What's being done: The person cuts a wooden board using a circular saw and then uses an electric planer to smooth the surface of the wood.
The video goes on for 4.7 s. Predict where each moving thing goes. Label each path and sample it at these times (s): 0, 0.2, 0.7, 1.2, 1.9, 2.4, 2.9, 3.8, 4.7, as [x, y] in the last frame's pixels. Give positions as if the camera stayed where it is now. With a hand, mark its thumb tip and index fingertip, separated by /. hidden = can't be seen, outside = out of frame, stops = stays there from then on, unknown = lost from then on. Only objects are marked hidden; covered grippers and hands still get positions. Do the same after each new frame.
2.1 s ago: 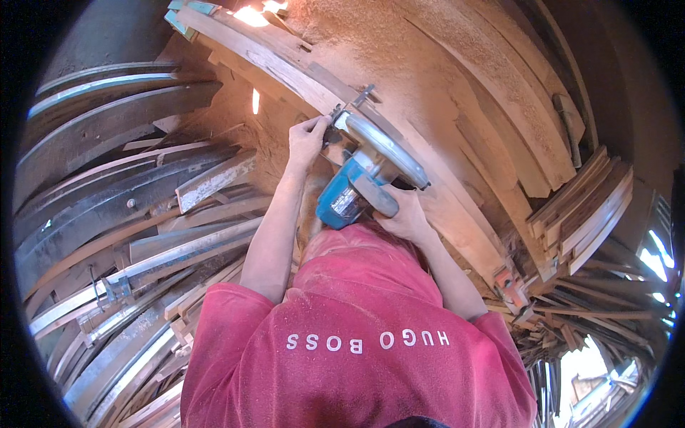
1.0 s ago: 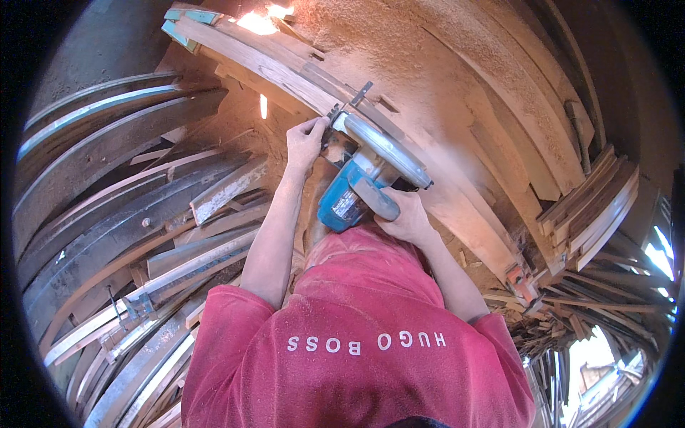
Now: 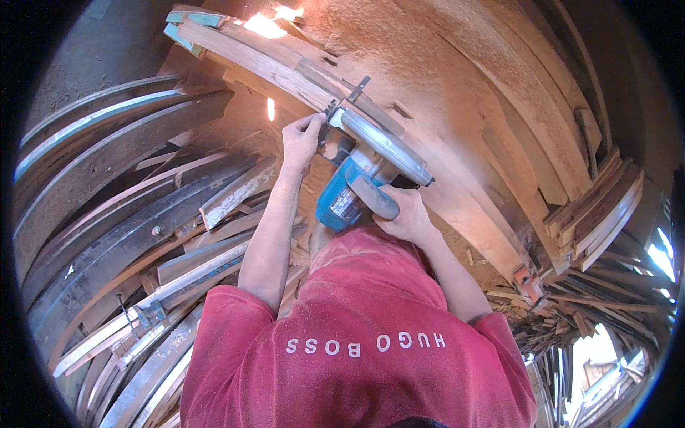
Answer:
blue circular saw: [363, 169] [359, 166] [349, 159] [340, 152] [326, 142] [317, 136] [307, 127] [293, 120] [279, 110]
left hand: [321, 116]/[326, 117] [317, 114]/[323, 117] [308, 107]/[315, 110] [299, 102]/[305, 105] [287, 94]/[291, 97] [278, 88]/[284, 92] [269, 83]/[275, 86] [257, 76]/[264, 80] [243, 69]/[250, 70]
right hand: [378, 218]/[375, 196] [375, 215]/[371, 194] [365, 207]/[361, 186] [354, 201]/[349, 179] [339, 190]/[335, 169] [329, 182]/[324, 161] [317, 176]/[313, 155] [303, 166]/[299, 144] [284, 154]/[281, 132]

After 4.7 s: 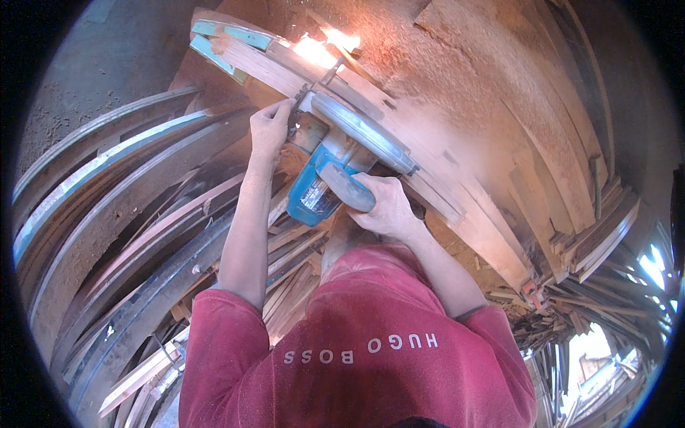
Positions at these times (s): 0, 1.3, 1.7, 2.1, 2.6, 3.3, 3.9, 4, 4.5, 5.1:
blue circular saw: [339, 156] [325, 140] [322, 136] [312, 130] [300, 121] [276, 108] [264, 102] [260, 96] [172, 66] [468, 282]
left hand: [290, 101]/[295, 101] [281, 88]/[287, 93] [277, 87]/[283, 90] [268, 83]/[273, 87] [258, 77]/[260, 80] [238, 68]/[242, 70] [223, 62]/[228, 63] [218, 60]/[222, 60] [113, 60]/[117, 56] [296, 199]/[300, 176]
right hand: [352, 208]/[348, 186] [338, 192]/[337, 168] [338, 191]/[334, 168] [327, 187]/[322, 162] [310, 178]/[306, 153] [280, 164]/[279, 137] [261, 157]/[262, 124] [250, 150]/[253, 119] [184, 109]/[179, 85] [443, 300]/[458, 294]

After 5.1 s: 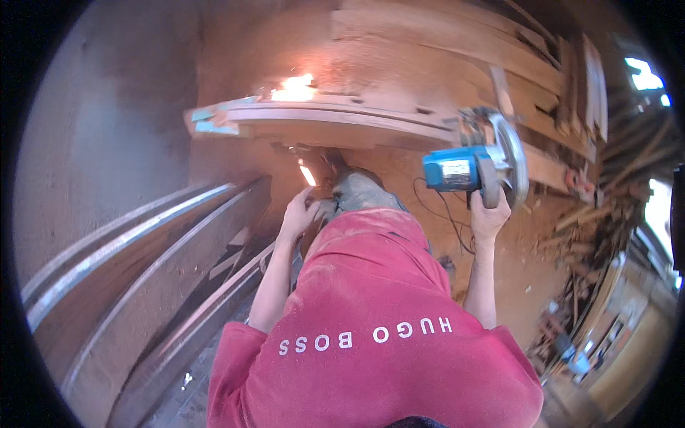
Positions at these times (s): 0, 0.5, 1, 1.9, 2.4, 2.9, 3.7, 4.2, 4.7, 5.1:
blue circular saw: [479, 163] [462, 268] [456, 258] [455, 255] [449, 278] [483, 276] [512, 268] [517, 272] [519, 268] [522, 261]
thin wide wooden plank: [342, 108] [347, 111] [347, 92] outside [591, 76] [644, 87] [600, 113] [584, 82] stops
left hand: [318, 203]/[312, 187] [439, 147]/[440, 127] [448, 122]/[444, 109] unknown
right hand: [474, 192]/[482, 180] [468, 272]/[476, 270] [459, 254]/[462, 254] [449, 247]/[448, 253] [462, 271]/[457, 278] [490, 270]/[485, 276] [518, 260]/[514, 266] [524, 259]/[522, 265] stops

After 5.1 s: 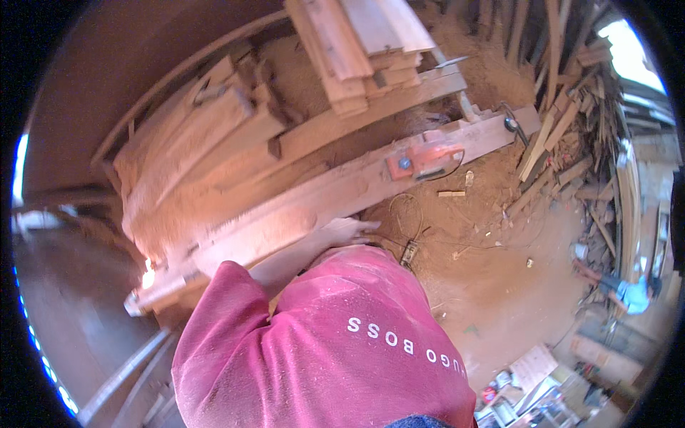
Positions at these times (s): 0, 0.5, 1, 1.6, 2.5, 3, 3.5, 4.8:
blue circular saw: [417, 302] [415, 291] [366, 259] [301, 215] [334, 186] [320, 207] stops
thick pale wooden board: [166, 291] [166, 291] [166, 291] [161, 295] [157, 349] [147, 353] [141, 348] [136, 354]
left hand: [369, 239]/[369, 234] [272, 274]/[280, 276] [205, 291]/[214, 288] [205, 279]/[206, 280] [175, 365]/[169, 347] [168, 354]/[165, 335] [169, 320]/[178, 307] [157, 360]/[148, 345]
right hand: [422, 300]/[430, 301] [419, 299]/[428, 297] [381, 283]/[383, 266] [329, 223]/[319, 206] [365, 187]/[356, 176] [253, 227]/[233, 208] [178, 314]/[167, 307] [339, 163]/[337, 150]

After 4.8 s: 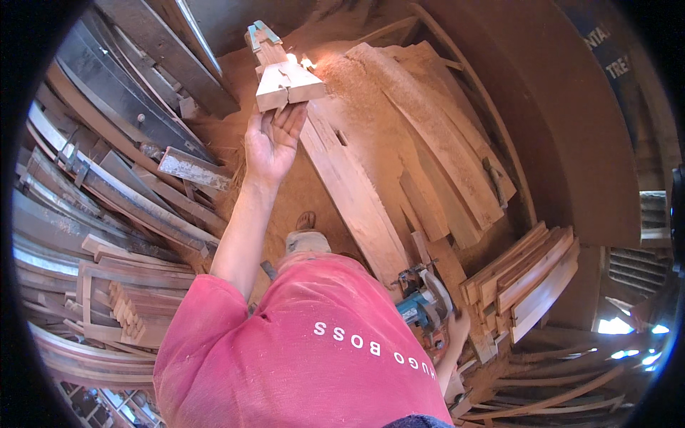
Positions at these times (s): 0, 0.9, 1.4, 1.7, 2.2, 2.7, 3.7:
orange electric planer: hidden [436, 352] [414, 398] [415, 366] [411, 193] [339, 156] [289, 61]
thick pale wooden board: [288, 82] [296, 94] [294, 104] [300, 111] [300, 116] [303, 114] [300, 106]
left hand: [257, 106]/[281, 95] [258, 117]/[288, 114] [290, 138]/[301, 144] [296, 152]/[301, 164] [297, 155]/[297, 163] [298, 175]/[300, 172] [311, 181]/[308, 178]
right hand: [452, 311]/[458, 306] [431, 371]/[438, 369] [422, 404]/[425, 401] [450, 389]/[445, 382] [434, 223]/[428, 243] [351, 168]/[348, 177] [293, 51]/[293, 60]

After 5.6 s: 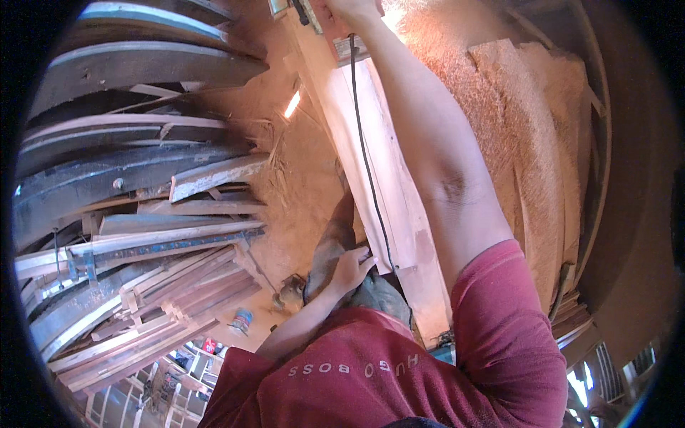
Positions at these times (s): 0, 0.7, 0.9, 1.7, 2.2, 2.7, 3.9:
orange electric planer: [334, 16] [420, 282] [410, 259] [319, 8] [382, 172] [412, 272] [336, 38]
thick pale wooden board: [369, 150] [366, 185] [362, 173] [367, 147] [379, 209] [361, 177] [362, 155]
left hand: [376, 258]/[369, 259] [367, 250]/[360, 238] [369, 254]/[363, 241] [374, 261]/[367, 259] [352, 251]/[358, 242] [365, 253]/[361, 243] [373, 265]/[369, 250]
right hand: outside [430, 311]/[426, 302] [423, 284]/[419, 273] outside [387, 156]/[385, 162] [422, 301]/[417, 294] outside

